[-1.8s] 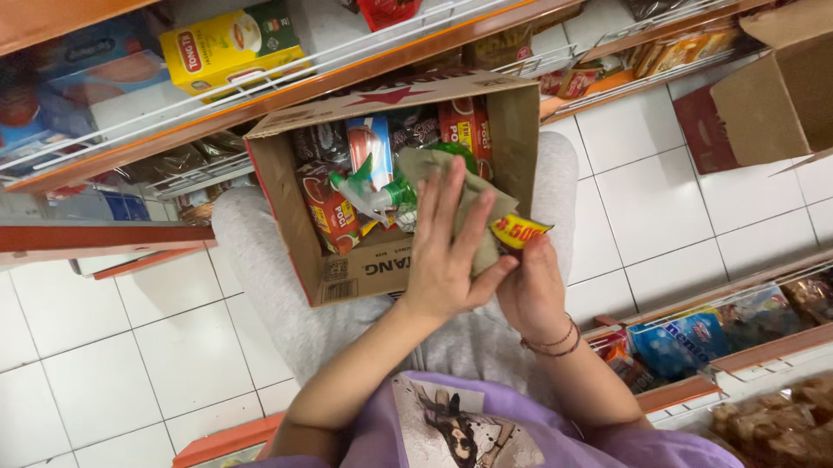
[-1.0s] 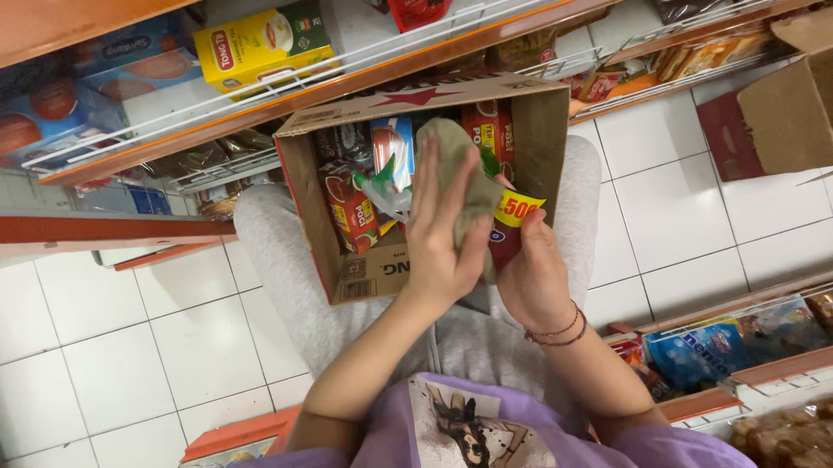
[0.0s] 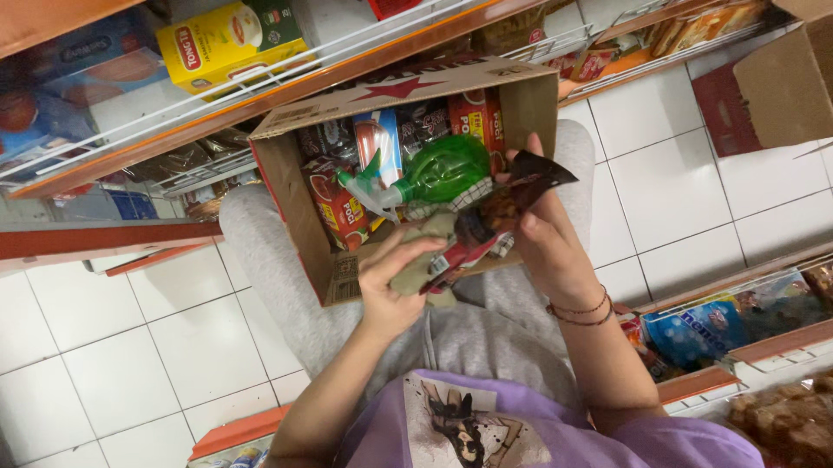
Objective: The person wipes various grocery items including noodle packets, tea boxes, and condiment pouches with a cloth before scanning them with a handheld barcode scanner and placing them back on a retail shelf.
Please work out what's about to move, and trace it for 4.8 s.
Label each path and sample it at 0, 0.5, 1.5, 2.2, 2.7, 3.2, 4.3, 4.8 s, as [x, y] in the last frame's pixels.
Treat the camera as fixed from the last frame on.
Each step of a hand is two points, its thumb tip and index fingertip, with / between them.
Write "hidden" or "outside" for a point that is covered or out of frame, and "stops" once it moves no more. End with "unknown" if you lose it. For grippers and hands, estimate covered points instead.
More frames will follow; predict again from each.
dark red Sedaap sauce pouch: [501, 214] [512, 219] [474, 252] [610, 178] [585, 201] [578, 198] [467, 172] [505, 161]
olive green cloth: [423, 257] [439, 271] [440, 170] [451, 183] [379, 265] stops
white checkered cloth: [469, 198] [469, 198] [469, 198] [469, 198] [504, 216] [523, 198] [410, 299] [412, 275]
left hand: [442, 275]/[435, 243] [463, 291]/[465, 229] [447, 177]/[438, 127] [457, 196]/[488, 172] [476, 231]/[497, 216] [458, 241]/[481, 224] [498, 279]/[512, 258] [495, 289]/[506, 278]
right hand: [526, 214]/[532, 133] [560, 197]/[507, 180] [514, 216]/[450, 220] [716, 166]/[662, 121] [678, 186]/[622, 161] [678, 187]/[617, 158] [552, 177]/[480, 156] [603, 135]/[527, 93]

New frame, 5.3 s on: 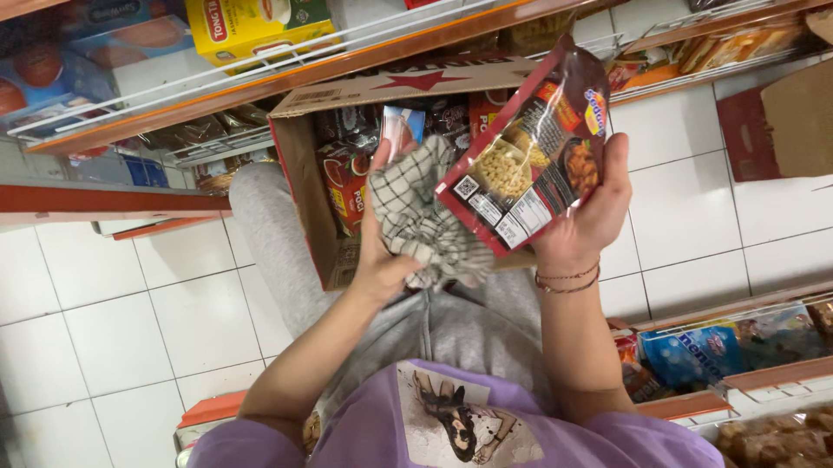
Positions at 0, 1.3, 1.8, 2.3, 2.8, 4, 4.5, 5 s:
dark red Sedaap sauce pouch: [534, 153] [497, 199] [485, 195] [505, 165] [534, 158] [615, 187] [637, 193] [624, 199]
white checkered cloth: [423, 214] [441, 202] [461, 251] [464, 212] [379, 206] [369, 167] stops
black handheld barcode scanner: hidden hidden hidden hidden hidden [508, 207] [506, 188] [513, 210]
left hand: [424, 259]/[391, 156] [484, 224]/[485, 179] [506, 285]/[520, 275] [497, 239]/[528, 220] [427, 249]/[435, 247] [506, 223]/[506, 216] [526, 197]/[491, 179] [521, 200]/[510, 192]
right hand: [625, 131]/[578, 94] [540, 192]/[475, 178] [570, 190]/[494, 153] [570, 163]/[510, 121] [629, 129]/[584, 79] [604, 219]/[602, 212] [625, 224]/[625, 217] [619, 229]/[617, 220]

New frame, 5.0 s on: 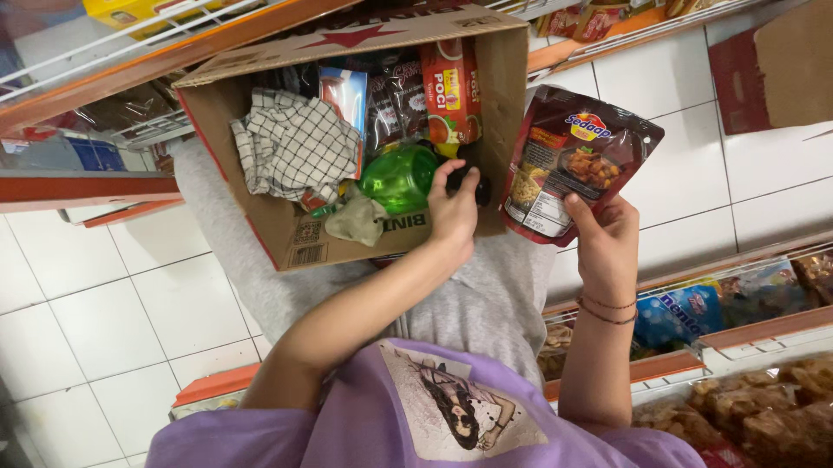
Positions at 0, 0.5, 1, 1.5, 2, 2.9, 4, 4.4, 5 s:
dark red Sedaap sauce pouch: [575, 165] [583, 153] [535, 116] [513, 112] [473, 139] [507, 142] outside outside outside
black handheld barcode scanner: [469, 183] [450, 183] [430, 237] [453, 255] [449, 268] [395, 152] [394, 167] stops
left hand: [475, 172]/[465, 164] [465, 278]/[432, 187] [423, 283]/[413, 230] [434, 288]/[419, 243] [407, 291]/[415, 240] [449, 208]/[432, 147] [487, 15]/outside outside outside
right hand: [571, 199]/[569, 189] [602, 184]/[593, 154] [533, 159]/[527, 144] [533, 151]/[506, 170] [508, 152]/[503, 187] [515, 176]/[505, 186] [558, 18]/outside outside outside

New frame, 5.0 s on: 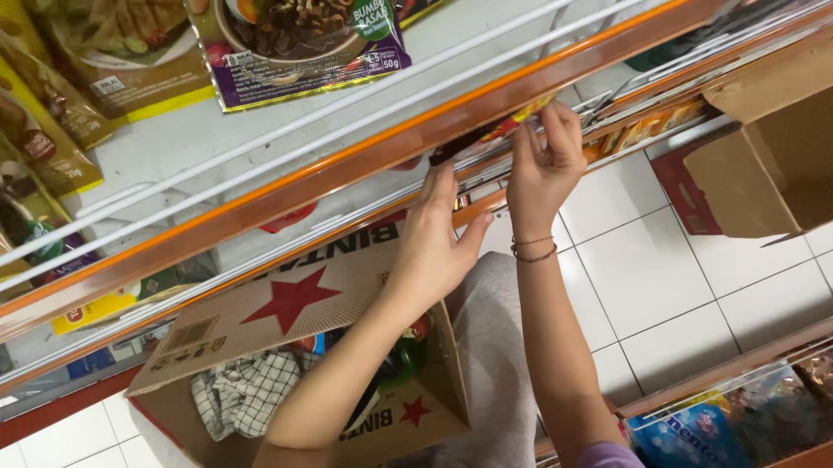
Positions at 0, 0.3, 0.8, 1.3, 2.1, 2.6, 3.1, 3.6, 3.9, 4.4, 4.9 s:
dark red Sedaap sauce pouch: [488, 134] [475, 139] [459, 130] [459, 130] hidden hidden hidden hidden hidden hidden hidden
black handheld barcode scanner: [367, 396] [367, 396] [367, 396] [367, 396] [367, 396] [367, 396] [367, 396] [334, 391] [314, 384] outside outside
blue SariWangi tea box: [311, 346] [311, 346] [311, 346] [311, 346] [298, 355] [321, 412] [418, 404] [435, 392] [434, 394] [411, 431] [382, 416]
left hand: [486, 216]/[453, 153] [485, 209]/[426, 139] [446, 309]/[445, 272] [334, 393]/[323, 362] [323, 386]/[278, 373] [304, 466]/[277, 390] [327, 422]/[324, 406] [353, 443]/[356, 434] [344, 428]/[343, 414] outside/[304, 467] outside
right hand: [519, 128]/[531, 105] [482, 142]/[512, 105] [474, 201]/[485, 176] [430, 368]/[433, 355] [337, 381]/[328, 351] [335, 416]/[331, 371] [414, 419]/[421, 366] [438, 403]/[433, 367] [439, 406]/[433, 370] [420, 446]/[406, 387] [384, 467]/[373, 397]

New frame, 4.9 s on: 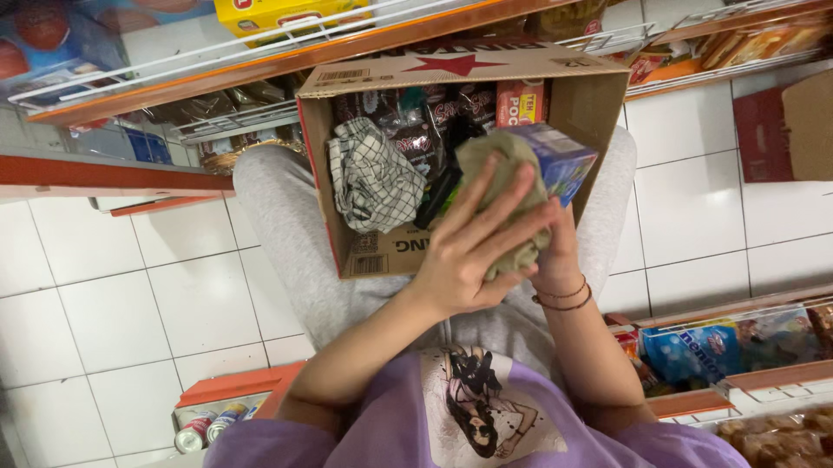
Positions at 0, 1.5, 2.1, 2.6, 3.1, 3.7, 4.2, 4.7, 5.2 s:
olive green cloth: [505, 202] [457, 173] [498, 218] [483, 205] [419, 179] [424, 144] [387, 137] stops
white checkered cloth: [375, 175] [375, 175] [375, 175] [375, 175] [375, 175] [375, 175] [360, 157] [467, 228] [443, 251]
blue SariWangi tea box: [553, 162] [482, 233] [576, 169] [518, 209] [513, 191] [596, 164] [547, 183] [490, 175] [482, 190]
left hand: [542, 266]/[549, 212] [436, 237]/[428, 170] [492, 258]/[493, 217] [468, 243]/[478, 202] [495, 222]/[475, 148] [461, 180]/[442, 119] [381, 191]/[389, 167] [500, 286]/[457, 200] [459, 299]/[423, 220]
right hand: [555, 199]/[525, 165] [523, 214]/[488, 173] [604, 179]/[590, 141] [510, 252]/[543, 167] [511, 235]/[511, 175] [656, 178]/[623, 134] [589, 188]/[559, 155] [499, 208]/[480, 177] [505, 203]/[491, 165]

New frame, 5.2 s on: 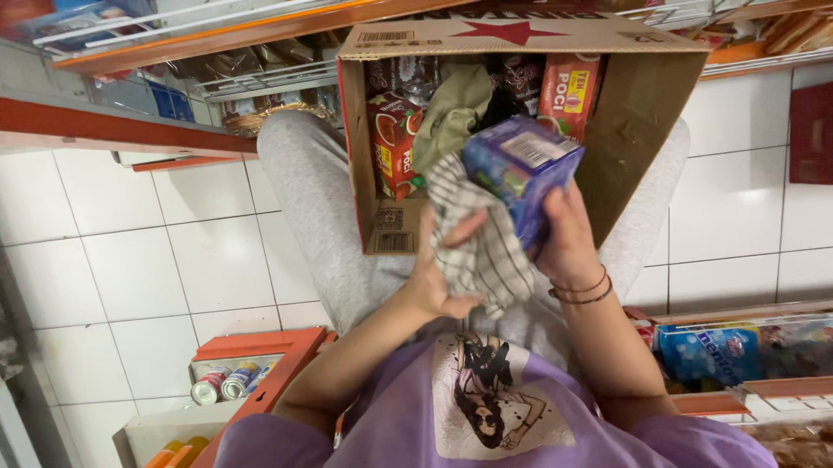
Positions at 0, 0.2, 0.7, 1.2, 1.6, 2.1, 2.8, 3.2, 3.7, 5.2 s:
white checkered cloth: [479, 237] [461, 201] [436, 207] [457, 218] [470, 225] [476, 212] [526, 201] [560, 211] [534, 183] [534, 183]
black handheld barcode scanner: [501, 107] [501, 107] [501, 107] [501, 107] [501, 107] [501, 107] [501, 107] [501, 107] [514, 124] [504, 219]
blue SariWangi tea box: [523, 175] [505, 189] [495, 222] [520, 160] [546, 171] [547, 176] [591, 159] [732, 163] [641, 180] [575, 176]
left hand: [491, 289]/[459, 203] [497, 265]/[453, 177] [436, 239]/[449, 193] [483, 266]/[452, 194] [464, 254]/[467, 201] [486, 255]/[478, 198] [540, 245]/[522, 164] [558, 248]/[555, 176] [489, 161]/[487, 129] [461, 266]/[456, 211]
right hand: [548, 191]/[533, 149] [491, 238]/[500, 161] [533, 227]/[496, 179] [554, 203]/[536, 150] [602, 160]/[545, 133] [583, 202]/[540, 162] [641, 183]/[601, 140] outside/[809, 127] [700, 178]/[666, 138] [602, 190]/[604, 133]

